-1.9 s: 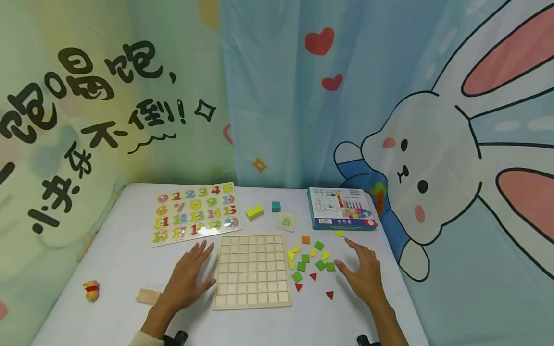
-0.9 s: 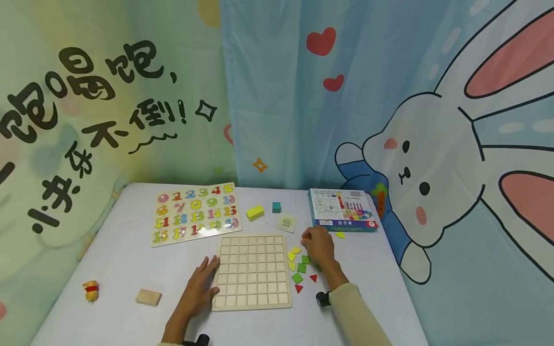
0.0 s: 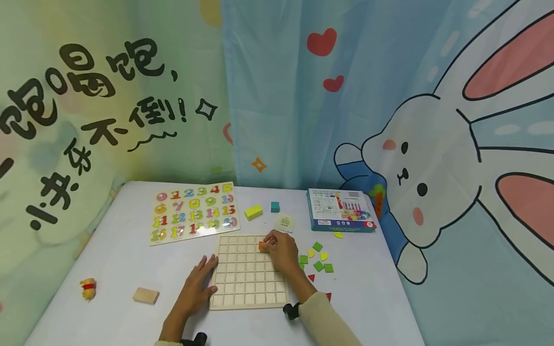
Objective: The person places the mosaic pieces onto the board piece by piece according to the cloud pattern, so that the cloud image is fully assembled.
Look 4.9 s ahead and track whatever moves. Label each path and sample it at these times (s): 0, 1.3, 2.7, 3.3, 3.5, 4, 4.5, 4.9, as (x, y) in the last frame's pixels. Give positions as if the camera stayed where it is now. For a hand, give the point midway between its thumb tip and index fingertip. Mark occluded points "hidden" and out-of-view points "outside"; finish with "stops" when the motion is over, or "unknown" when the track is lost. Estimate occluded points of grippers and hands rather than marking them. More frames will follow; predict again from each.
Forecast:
orange square tile: (262, 246) (251, 248) stops
yellow quarter-circle tile: hidden (294, 250) (271, 247) (261, 246) stops
right hand: (270, 240) (292, 243) (276, 244) (269, 243) (268, 243) (266, 245) (281, 244) (294, 251)

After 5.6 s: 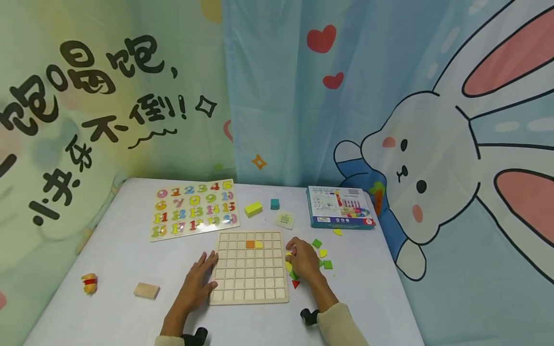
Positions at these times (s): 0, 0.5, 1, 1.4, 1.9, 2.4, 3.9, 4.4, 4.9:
yellow quarter-circle tile: (289, 253) (278, 249) (270, 247) (266, 250) stops
yellow quarter-circle tile: (311, 250) (311, 250) (311, 250) (311, 250) (311, 250) hidden (276, 258) (268, 263) (268, 262)
right hand: (293, 251) (283, 246) (278, 246) (275, 247) (276, 250) (284, 247) (281, 254) (276, 257) (281, 256)

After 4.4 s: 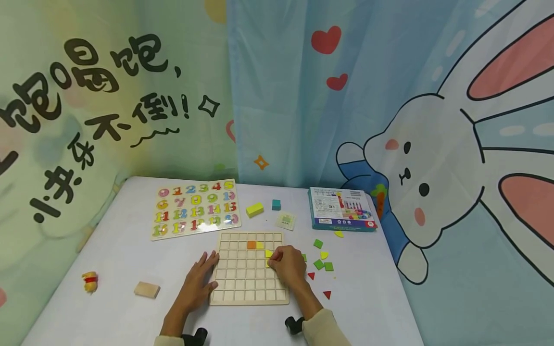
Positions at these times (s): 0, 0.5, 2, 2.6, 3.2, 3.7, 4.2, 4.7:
yellow quarter-circle tile: (325, 255) (325, 255) (325, 254) (278, 252) (247, 248) (242, 245) stops
right hand: (277, 258) (282, 256) (330, 252) (283, 249) (256, 242) (251, 242) (253, 243) (299, 233)

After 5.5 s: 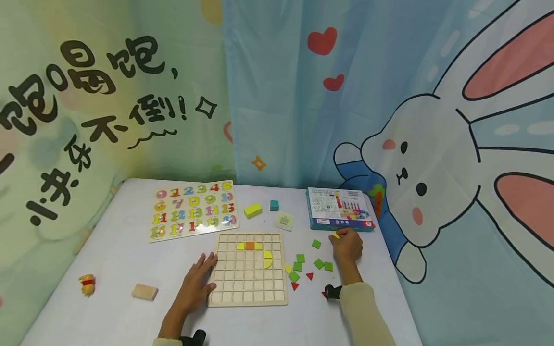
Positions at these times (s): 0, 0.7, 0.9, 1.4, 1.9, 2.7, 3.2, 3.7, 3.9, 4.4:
yellow quarter-circle tile: (336, 235) (309, 238) (289, 242) (247, 253) (231, 255) stops
yellow quarter-circle tile: (288, 269) (288, 269) (288, 269) (288, 269) (288, 269) (288, 269) (288, 269) (289, 267) (284, 260) (260, 249)
right hand: (340, 232) (315, 236) (294, 238) (255, 249) (240, 250) (261, 250) (293, 265) (295, 264) (289, 257) (267, 246)

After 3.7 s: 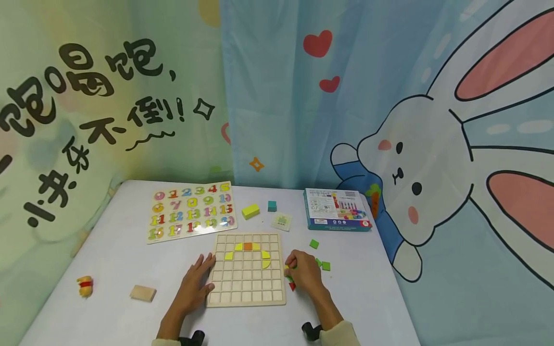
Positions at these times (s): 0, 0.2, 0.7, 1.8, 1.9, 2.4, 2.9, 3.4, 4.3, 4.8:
yellow quarter-circle tile: (287, 267) (282, 260) (257, 249) (241, 265) (241, 265) (233, 264) stops
green square tile: (314, 244) (314, 244) (314, 244) (314, 244) (314, 244) (314, 244) (314, 244) (314, 244) (314, 244) (284, 247)
right hand: (293, 264) (286, 257) (265, 246) (246, 259) (247, 261) (240, 261) (236, 259) (242, 258) (320, 239) (289, 241)

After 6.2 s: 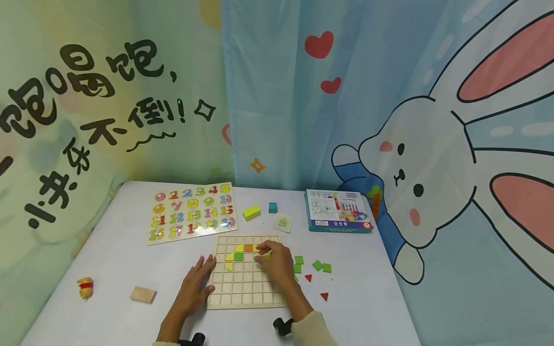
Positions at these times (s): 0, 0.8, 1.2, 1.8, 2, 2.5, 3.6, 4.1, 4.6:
green square tile: (299, 259) (299, 260) (287, 257) (249, 256) stops
green square tile: (297, 268) (297, 268) (297, 268) (297, 268) (297, 268) hidden (284, 262) (258, 257) (256, 257)
right hand: (264, 250) (304, 257) (291, 253) (258, 251) (256, 252) (270, 253) (289, 257) (266, 252) (265, 256)

